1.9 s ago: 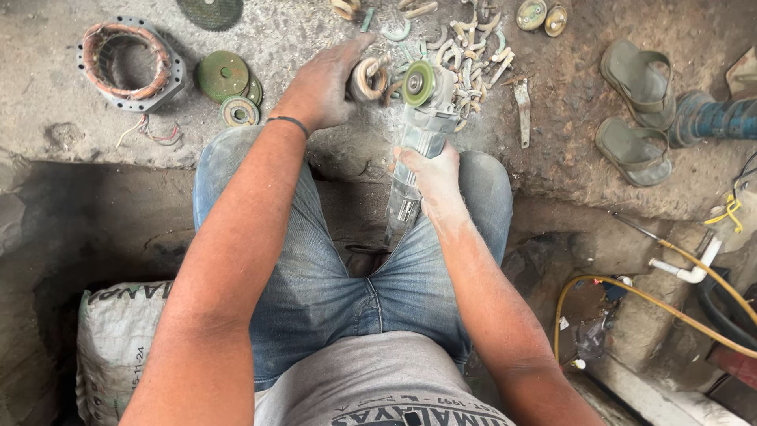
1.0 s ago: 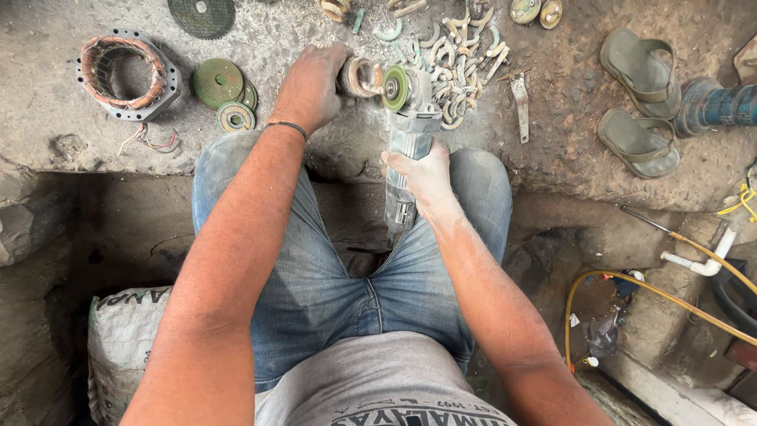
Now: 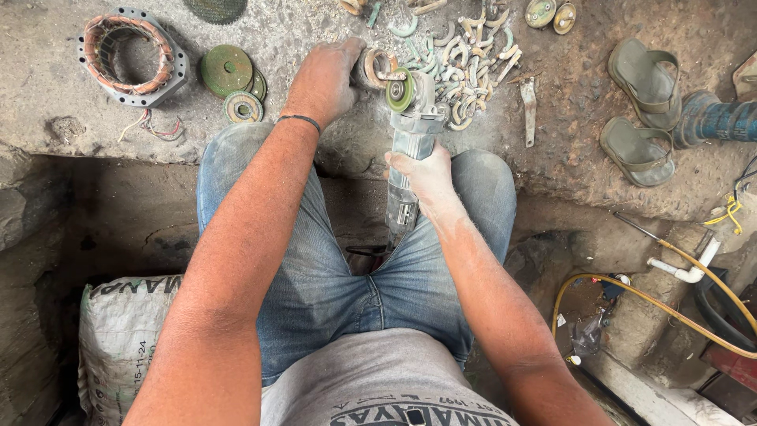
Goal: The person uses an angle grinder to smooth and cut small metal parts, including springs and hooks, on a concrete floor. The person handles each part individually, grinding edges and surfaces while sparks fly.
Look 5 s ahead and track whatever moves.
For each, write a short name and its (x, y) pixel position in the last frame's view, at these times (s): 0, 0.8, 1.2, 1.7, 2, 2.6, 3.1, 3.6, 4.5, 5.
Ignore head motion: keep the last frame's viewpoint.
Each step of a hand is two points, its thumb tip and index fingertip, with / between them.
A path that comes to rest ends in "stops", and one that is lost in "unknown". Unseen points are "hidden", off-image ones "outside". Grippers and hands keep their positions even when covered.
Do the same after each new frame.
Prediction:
grey angle grinder with green disc: (410, 142) (411, 141) (409, 141) (411, 141) (410, 140) (411, 139) (414, 138) (410, 139) (425, 136) (425, 136)
coiled metal spring with straight stem: (374, 67) (374, 66) (373, 68) (373, 67) (371, 68) (373, 69) (369, 64) (368, 63) (369, 73) (355, 47)
left hand: (347, 86)/(359, 49) (354, 89)/(357, 51) (352, 87)/(358, 52) (350, 82)/(356, 53) (354, 87)/(354, 55) (358, 92)/(361, 50) (355, 88)/(358, 43) (357, 90)/(357, 49) (355, 98)/(354, 59) (363, 84)/(352, 29)
right hand: (389, 155)/(399, 141) (390, 155)/(398, 138) (388, 155)/(398, 138) (387, 154)/(398, 140) (388, 152)/(399, 139) (387, 152)/(396, 141) (391, 152)/(400, 139) (387, 153)/(396, 140) (407, 144)/(410, 137) (405, 147)/(408, 138)

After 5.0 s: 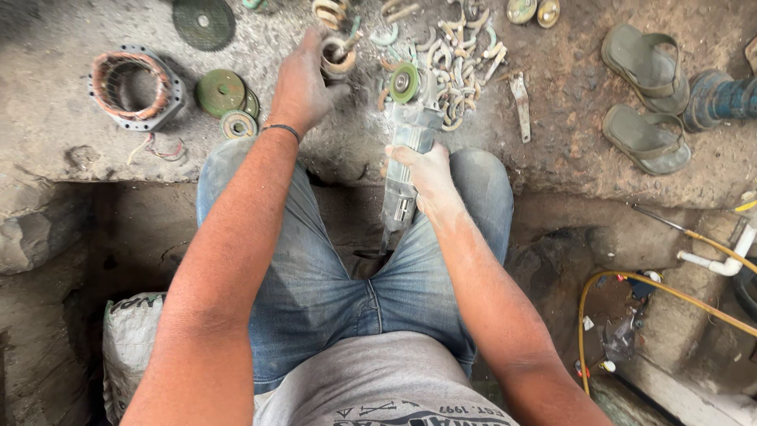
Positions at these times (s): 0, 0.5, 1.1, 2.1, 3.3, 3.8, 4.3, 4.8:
coiled metal spring with straight stem: (337, 58) (354, 70) (359, 77) (359, 78) (360, 78) (360, 77) (361, 80) (351, 67)
left hand: (348, 93)/(332, 42) (353, 93)/(349, 54) (332, 93)/(346, 49) (334, 92)/(344, 55) (335, 91)/(344, 56) (334, 92)/(344, 54) (338, 90)/(347, 64) (353, 99)/(340, 39)
right hand: (391, 149)/(395, 141) (382, 154)/(392, 139) (379, 155)/(389, 139) (379, 155)/(389, 137) (378, 158)/(390, 139) (377, 157)/(390, 142) (376, 157)/(390, 143) (391, 147)/(398, 137)

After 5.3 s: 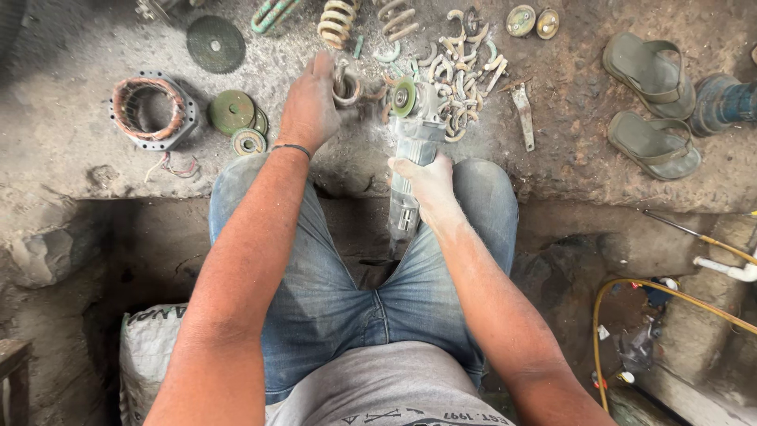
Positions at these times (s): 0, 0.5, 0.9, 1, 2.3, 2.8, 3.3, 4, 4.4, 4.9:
grey angle grinder with green disc: (414, 150) (408, 154) (405, 159) (404, 160) (403, 161) (401, 160) (400, 160) (399, 160) (418, 147) (408, 149)
coiled metal spring with straight stem: (345, 89) (365, 106) (359, 101) (359, 101) (363, 96) (364, 98) (363, 99) (355, 85) (361, 105) (357, 97)
left hand: (357, 120)/(336, 76) (350, 113)/(354, 95) (331, 111)/(344, 66) (327, 109)/(343, 64) (332, 105)/(345, 66) (332, 106)/(345, 69) (331, 108)/(347, 66) (354, 114)/(339, 80) (358, 125)/(358, 83) (354, 126)/(350, 82)
right hand: (393, 161)/(401, 150) (388, 168)/(398, 155) (384, 172)/(392, 158) (383, 173)/(392, 160) (381, 174)/(390, 158) (381, 175)/(389, 161) (380, 175)/(389, 163) (380, 176)/(394, 160) (400, 155)/(407, 147) (389, 164)/(399, 154)

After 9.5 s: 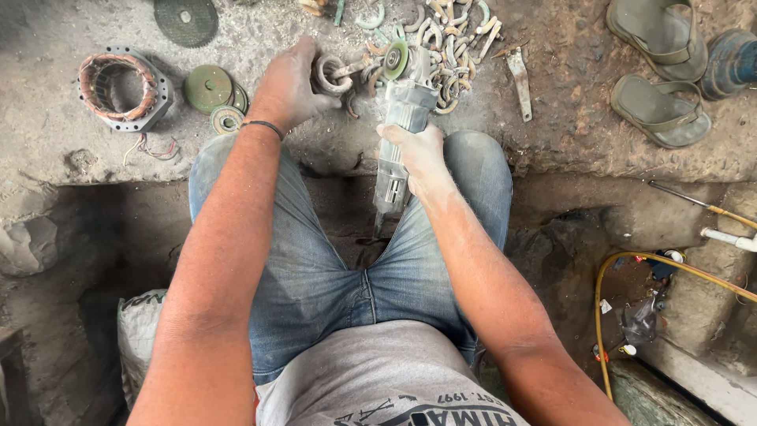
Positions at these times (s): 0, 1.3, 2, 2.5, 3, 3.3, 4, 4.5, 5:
grey angle grinder with green disc: (402, 121) (388, 130) (389, 130) (388, 129) (386, 132) (386, 138) stops
coiled metal spring with straight stem: (331, 75) (343, 72) (343, 73) (342, 72) (340, 73) (345, 85) (341, 71) stops
left hand: (336, 107)/(321, 54) (332, 90)/(326, 57) (336, 91)/(329, 55) (320, 85)/(329, 57) (332, 86)/(327, 52) (328, 86)/(328, 64) (337, 95)/(328, 58) (341, 99)/(330, 48) (329, 96)/(332, 71)
right hand: (383, 128)/(389, 121) (367, 144)/(376, 130) (370, 145)/(377, 131) (367, 146)/(375, 133) (365, 146)/(379, 132) (366, 153)/(383, 136) (365, 149)/(382, 132) (371, 146)/(384, 128) (371, 157)/(385, 140)

